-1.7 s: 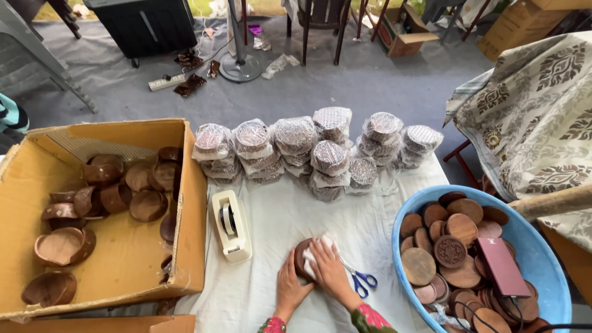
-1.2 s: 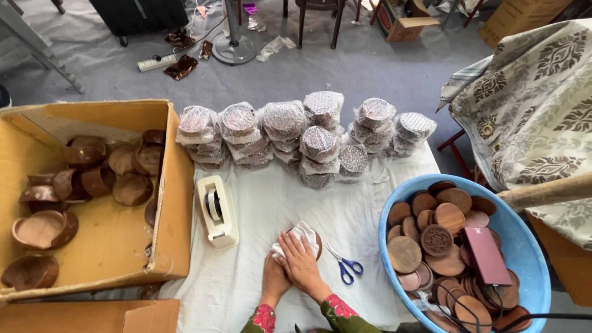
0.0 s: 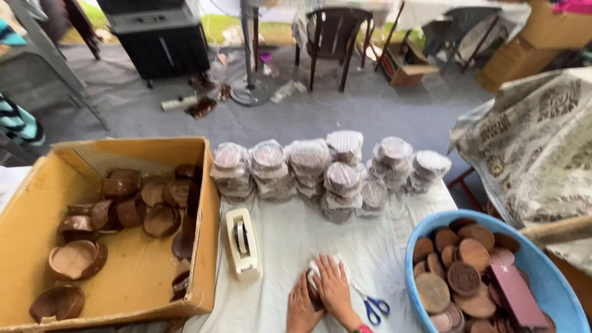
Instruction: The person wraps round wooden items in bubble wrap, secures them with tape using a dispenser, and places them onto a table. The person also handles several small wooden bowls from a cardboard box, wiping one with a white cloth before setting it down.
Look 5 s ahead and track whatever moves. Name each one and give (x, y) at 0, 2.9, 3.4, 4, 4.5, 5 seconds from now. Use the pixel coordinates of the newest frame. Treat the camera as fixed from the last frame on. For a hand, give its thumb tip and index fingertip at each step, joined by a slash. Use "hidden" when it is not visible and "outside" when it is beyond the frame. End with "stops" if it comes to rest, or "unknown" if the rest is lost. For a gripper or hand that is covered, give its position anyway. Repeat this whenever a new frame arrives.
round wooden bowl with a notch and sticker: (314, 287) (321, 277) (320, 274) (320, 276) (314, 281) (325, 285)
white wiping cloth: (324, 266) (334, 274) (332, 270) (333, 273) (332, 281) (333, 278)
left hand: (329, 301)/(302, 269) outside unknown
right hand: (315, 274)/(319, 255) (327, 285)/(326, 264) (324, 283)/(325, 263) (326, 283)/(326, 263) (329, 288)/(326, 269) (324, 303)/(317, 282)

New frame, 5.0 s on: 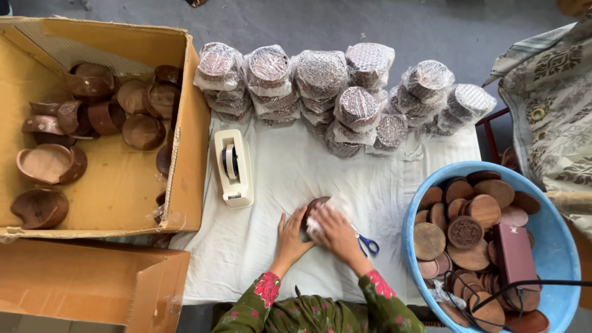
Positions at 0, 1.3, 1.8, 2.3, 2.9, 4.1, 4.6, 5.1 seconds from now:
round wooden bowl with a notch and sticker: (316, 217) (319, 221) (328, 219) (323, 216) (311, 220) (322, 223) (332, 226) (326, 224)
white wiping cloth: (326, 213) (323, 201) (348, 204) (360, 213) (309, 196) (337, 215) (357, 213) (351, 212)
left hand: (318, 242)/(304, 207) (326, 243)/(307, 207) (333, 245)/(326, 201) (335, 240)/(310, 195) (329, 239)/(306, 198) (335, 248)/(306, 203) (323, 239)/(316, 215) (322, 236)/(311, 214)
right hand: (312, 235)/(308, 215) (317, 209)/(323, 190) (345, 204)/(349, 193) (361, 210)/(363, 207) (310, 201)/(316, 187) (336, 208)/(340, 197) (362, 207)/(350, 199) (358, 205)/(348, 199)

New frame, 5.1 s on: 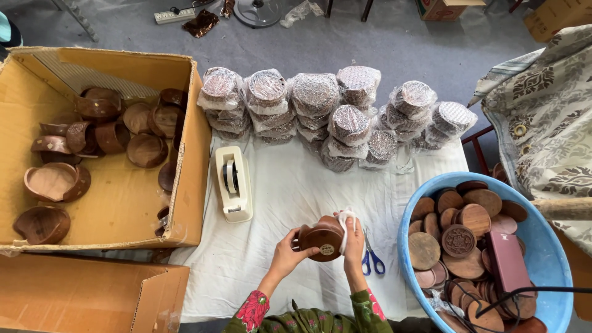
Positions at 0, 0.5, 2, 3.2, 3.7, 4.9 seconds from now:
round wooden bowl with a notch and sticker: (322, 240) (308, 240) (311, 234) (312, 226) (305, 222) (305, 222)
white wiping cloth: (345, 226) (319, 221) (320, 217) (314, 246) (357, 249) (340, 245)
dark wooden bowl with a notch: (162, 219) (162, 219) (162, 219) (162, 219) (162, 219) (157, 205)
left hand: (318, 249)/(307, 229) (313, 252)/(305, 229) (318, 256)/(294, 218) (299, 250)/(300, 228) (216, 220)/(203, 211) (158, 193)/(155, 187)
right hand: (351, 219)/(342, 213) (310, 226)/(314, 220) (328, 222)/(322, 205) (309, 248)/(311, 243) (360, 243)/(358, 245) (338, 241)/(342, 239)

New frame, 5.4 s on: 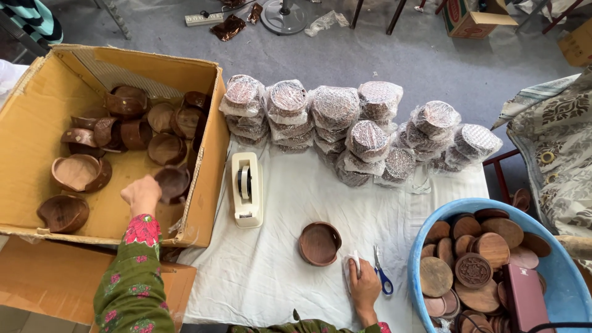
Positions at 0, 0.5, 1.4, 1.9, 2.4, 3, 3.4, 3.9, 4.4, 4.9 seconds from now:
white wiping cloth: (352, 265) (353, 266) (353, 264) (353, 265) (357, 263) (357, 262) (330, 260) (335, 247) (336, 249) (356, 261)
dark wooden bowl with a notch: (170, 183) (149, 218) stops
round reddish wooden coaster: hidden hidden (196, 164) (194, 160) (233, 187) (315, 260) (323, 263) (330, 265) (331, 265) (335, 253)
left hand: (158, 177)/(150, 182) (200, 201)/(199, 186) (197, 187)/(202, 168) (194, 164)/(189, 158) (190, 183)/(219, 156) (291, 241)/(312, 227) (310, 243)/(329, 233) (325, 249)/(340, 243) (331, 255)/(331, 228) (332, 246)/(329, 232)
right hand: (352, 261)/(355, 259) (352, 260)/(356, 259) (352, 260)/(357, 259) (352, 260)/(357, 259) (355, 258)/(359, 257) (368, 250)/(356, 244) (316, 269)/(315, 244) (339, 246)/(345, 223) (340, 250)/(325, 248) (359, 251)/(352, 247)

